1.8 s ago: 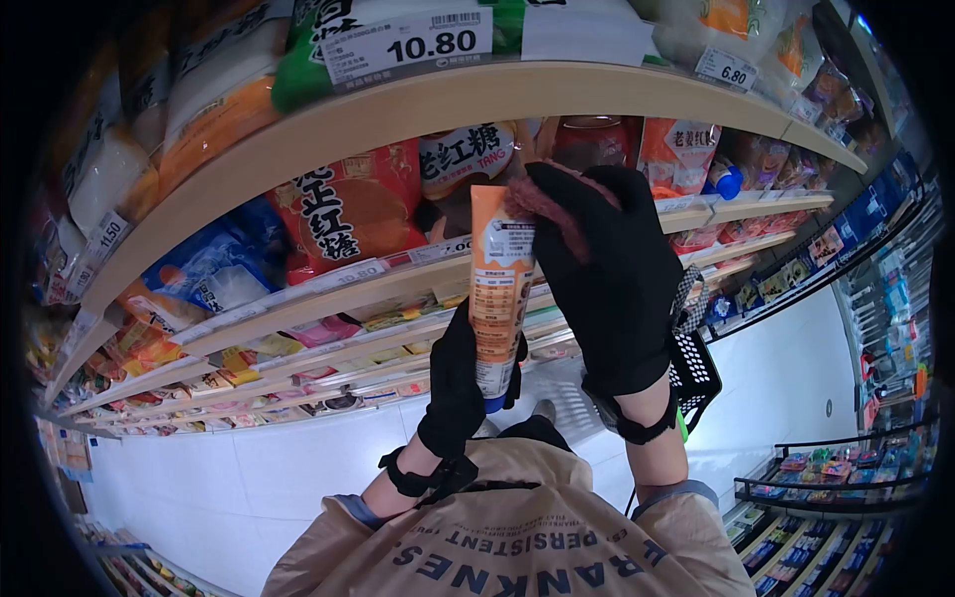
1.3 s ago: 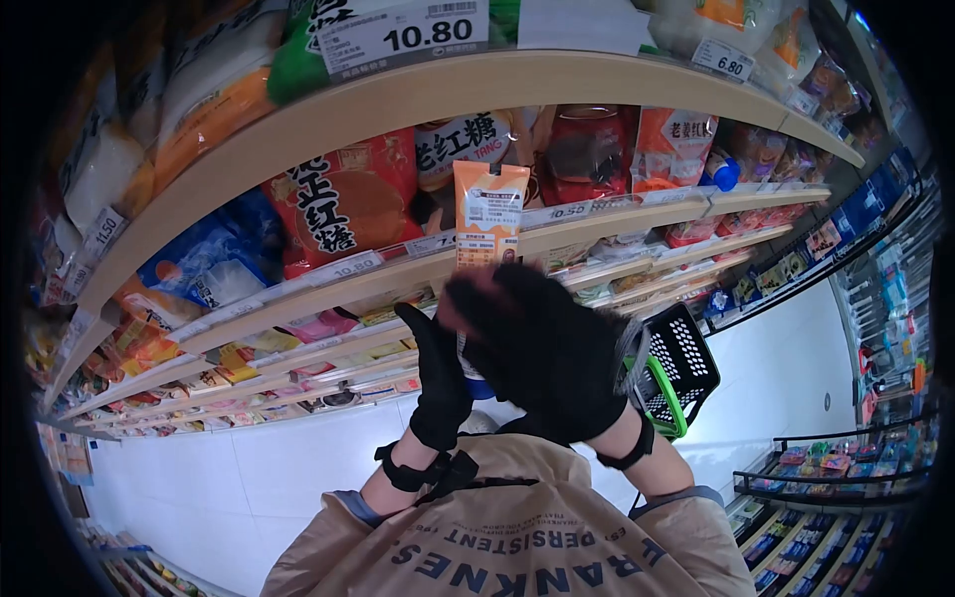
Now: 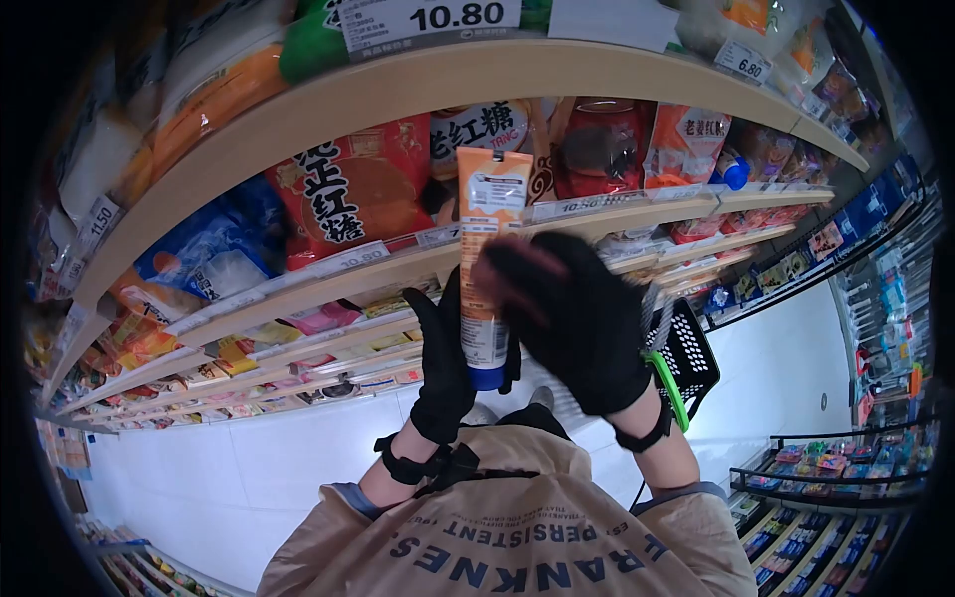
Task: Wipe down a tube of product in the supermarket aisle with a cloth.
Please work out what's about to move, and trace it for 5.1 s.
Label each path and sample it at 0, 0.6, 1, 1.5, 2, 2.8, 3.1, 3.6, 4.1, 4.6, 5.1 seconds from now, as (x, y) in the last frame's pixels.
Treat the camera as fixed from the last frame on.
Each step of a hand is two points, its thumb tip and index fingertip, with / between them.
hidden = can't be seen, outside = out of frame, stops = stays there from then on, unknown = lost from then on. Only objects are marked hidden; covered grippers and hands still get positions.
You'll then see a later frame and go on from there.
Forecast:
orange tube with blue cap: (477, 276) (497, 282) (479, 256) (470, 252) (458, 282) (428, 249) (413, 254) (456, 248) (450, 293) (474, 261) (460, 261)
dusty red cloth: (512, 269) (539, 233) (520, 303) (471, 299) (473, 243) (469, 352) (510, 323) (495, 361) (460, 238) (545, 250) (466, 370)
left hand: (396, 290)/(485, 261) (421, 290)/(496, 268) (442, 281)/(452, 240) (379, 292)/(446, 244) (386, 301)/(424, 253) (416, 285)/(421, 244) (402, 265)/(450, 240) (436, 274)/(478, 255) (421, 286)/(475, 281) (433, 270)/(496, 283) (409, 279)/(472, 280)
right hand: (520, 288)/(513, 233) (543, 254)/(535, 194) (513, 333)/(499, 279) (488, 312)/(466, 267) (477, 294)/(446, 255) (480, 372)/(445, 345) (502, 340)/(508, 279) (487, 387)/(485, 322) (473, 265)/(448, 203) (519, 299)/(539, 232) (472, 405)/(440, 375)

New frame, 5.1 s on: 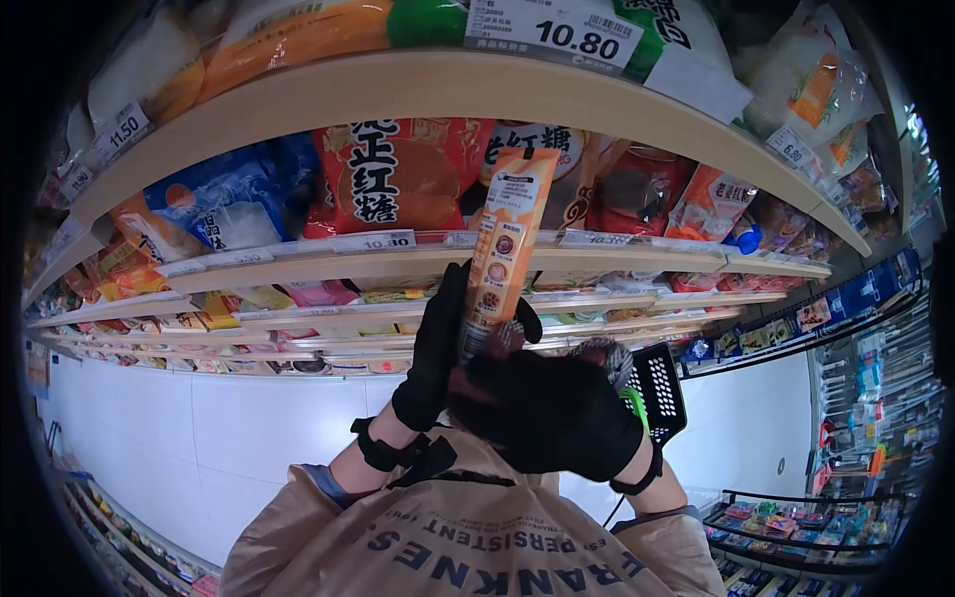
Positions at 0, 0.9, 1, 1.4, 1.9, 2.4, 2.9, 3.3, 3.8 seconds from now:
orange tube with blue cap: (497, 272) (446, 268) (461, 272) (488, 269) (503, 310) (543, 312) (594, 309) (607, 296) (605, 323)
dusty red cloth: (489, 381) (553, 330) (562, 322) (594, 267) (588, 282) (642, 286) (667, 263) (692, 264) (676, 297)
left hand: (443, 278)/(504, 292) (456, 278)/(483, 259) (477, 282)/(493, 254) (514, 344)/(515, 324) (531, 332)/(510, 290) (594, 329)/(571, 284) (630, 328)/(615, 285) (636, 315)/(615, 279) (597, 326)/(600, 288)
right hand: (487, 416)/(464, 381) (514, 380)/(563, 294) (506, 380)/(563, 292) (553, 302)/(597, 237) (603, 265)/(596, 221) (643, 305)/(642, 257) (653, 295)/(667, 239) (670, 288)/(687, 244) (655, 287)/(648, 269)

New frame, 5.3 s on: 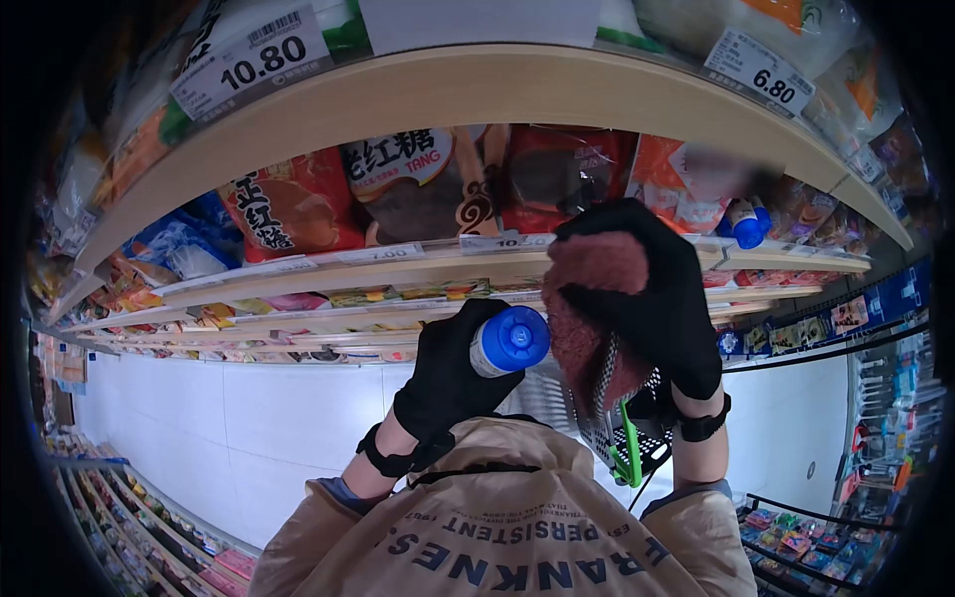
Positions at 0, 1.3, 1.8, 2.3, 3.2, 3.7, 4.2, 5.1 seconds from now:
orange tube with blue cap: (500, 346) (484, 342) (471, 362) (364, 410) (283, 435) (245, 379) (290, 352) (268, 382)
dusty red cloth: (594, 306) (537, 308) (579, 312) outside outside outside stops
left hand: (531, 363)/(507, 309) (517, 339)/(511, 309) (502, 378)/(488, 342) (392, 419)/(382, 381) (300, 446)/(292, 422) (244, 387)/(253, 381) (259, 384)/(247, 343) (280, 473)/(294, 418)
right hand: (553, 318)/(559, 248) (502, 352)/(513, 274) (578, 318)/(588, 281) unknown

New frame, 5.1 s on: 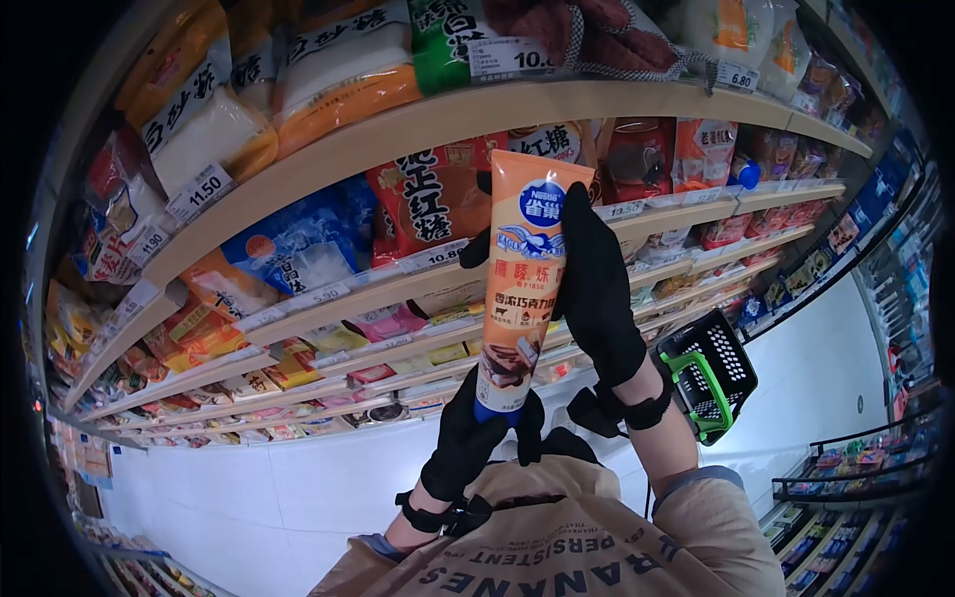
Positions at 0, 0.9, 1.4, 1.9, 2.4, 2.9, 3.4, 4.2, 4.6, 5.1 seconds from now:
orange tube with blue cap: (522, 291) (676, 247) (695, 232) (688, 228) (689, 222) (705, 222) (705, 234) stops
left hand: (505, 417)/(504, 361) (672, 348)/(659, 308) (700, 318)/(674, 282) (696, 312)/(670, 272) (680, 288)/(664, 234) (705, 311)/(678, 256) (706, 322)/(678, 271) (706, 331)/(668, 284) stops
right hand: (523, 253)/(537, 181) (708, 242)/(684, 227) (709, 264)/(700, 217) (707, 244)/(697, 202) (688, 241)/(680, 207) (724, 229)/(705, 212) (728, 246)/(710, 222) (735, 259)/(721, 227) (730, 253)/(717, 222) (727, 262)/(715, 224)

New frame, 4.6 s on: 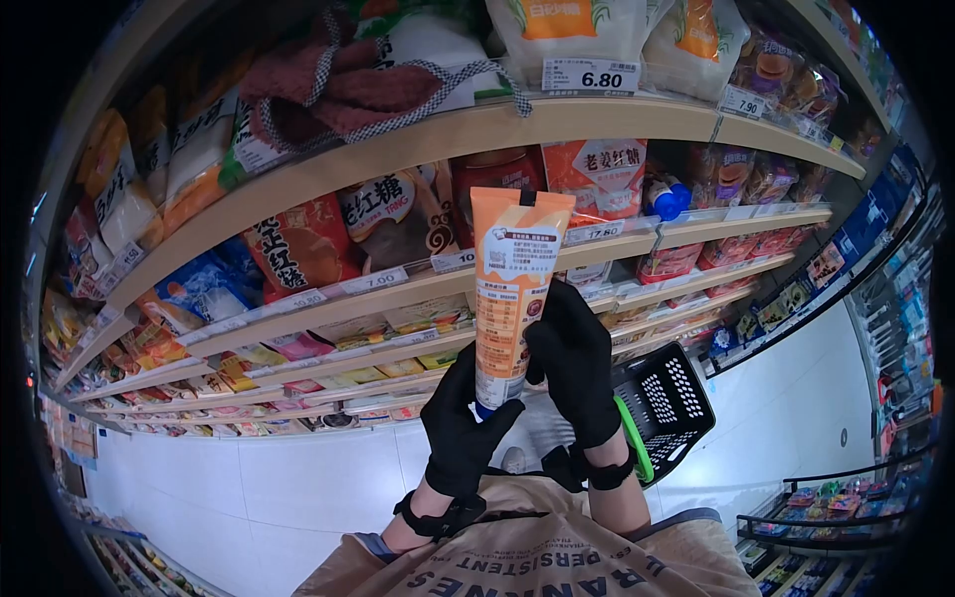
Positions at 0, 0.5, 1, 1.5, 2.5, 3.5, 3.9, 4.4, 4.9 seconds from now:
orange tube with blue cap: (509, 303) (513, 302) (534, 309) (528, 304) (513, 298) (532, 319) (525, 326) (521, 319) (516, 323)
left hand: (518, 404)/(474, 348) (518, 399)/(476, 343) (504, 399)/(491, 341) (504, 401)/(500, 353) (514, 395)/(484, 337) (505, 417)/(478, 361) (522, 429)/(484, 368) (525, 429)/(487, 364) (529, 437)/(483, 352)
right hand: (522, 327)/(524, 282) (518, 338)/(524, 285) (519, 315)/(527, 265) (530, 298)/(523, 279) (506, 310)/(528, 266) (519, 355)/(521, 308) (513, 366)/(510, 314) (515, 338)/(511, 295) (527, 297)/(513, 281)

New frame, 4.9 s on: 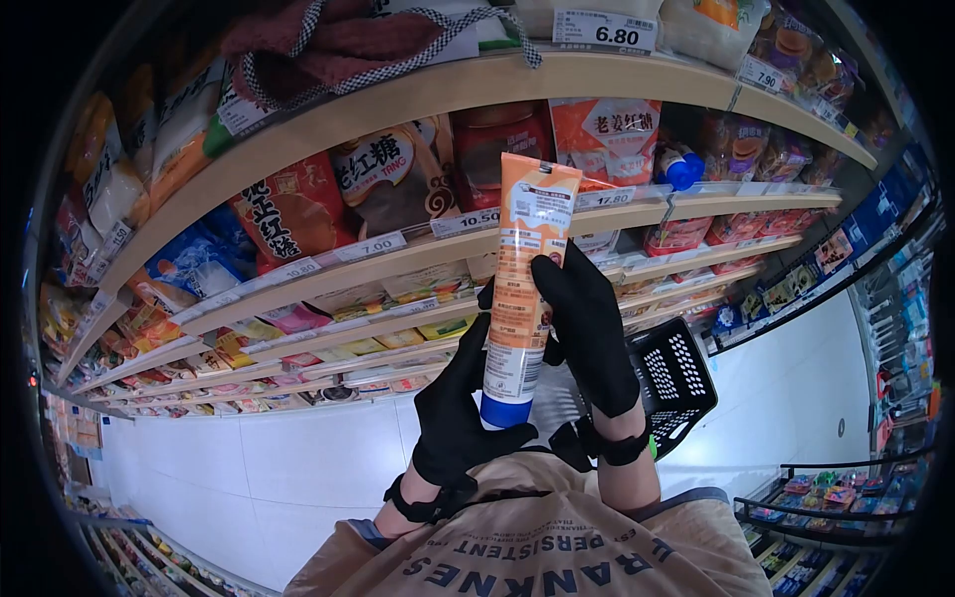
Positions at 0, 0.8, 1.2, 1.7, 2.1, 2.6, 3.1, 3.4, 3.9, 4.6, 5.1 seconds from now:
orange tube with blue cap: (522, 291) (525, 275) (532, 274) (526, 283) (529, 289) (536, 282) (523, 295) (524, 285) (531, 288) (528, 283) (542, 328)
left hand: (535, 416)/(486, 323) (519, 374)/(476, 310) (510, 373)/(509, 334) (466, 378)/(508, 368) (488, 377)/(523, 381) (504, 366)/(528, 348) (468, 339)/(514, 347) (502, 356)/(528, 356) (472, 341)/(524, 359) (486, 340)/(533, 381) (532, 372)/(527, 348)
right hand: (535, 262)/(519, 246) (552, 248)/(532, 240) (519, 282)/(534, 241) (521, 311)/(541, 235) (544, 255)/(540, 236) (571, 252)/(556, 237) (522, 299)/(517, 260) (506, 291)/(535, 254) (516, 309)/(543, 252) (541, 258)/(545, 233) (523, 292)/(534, 263)

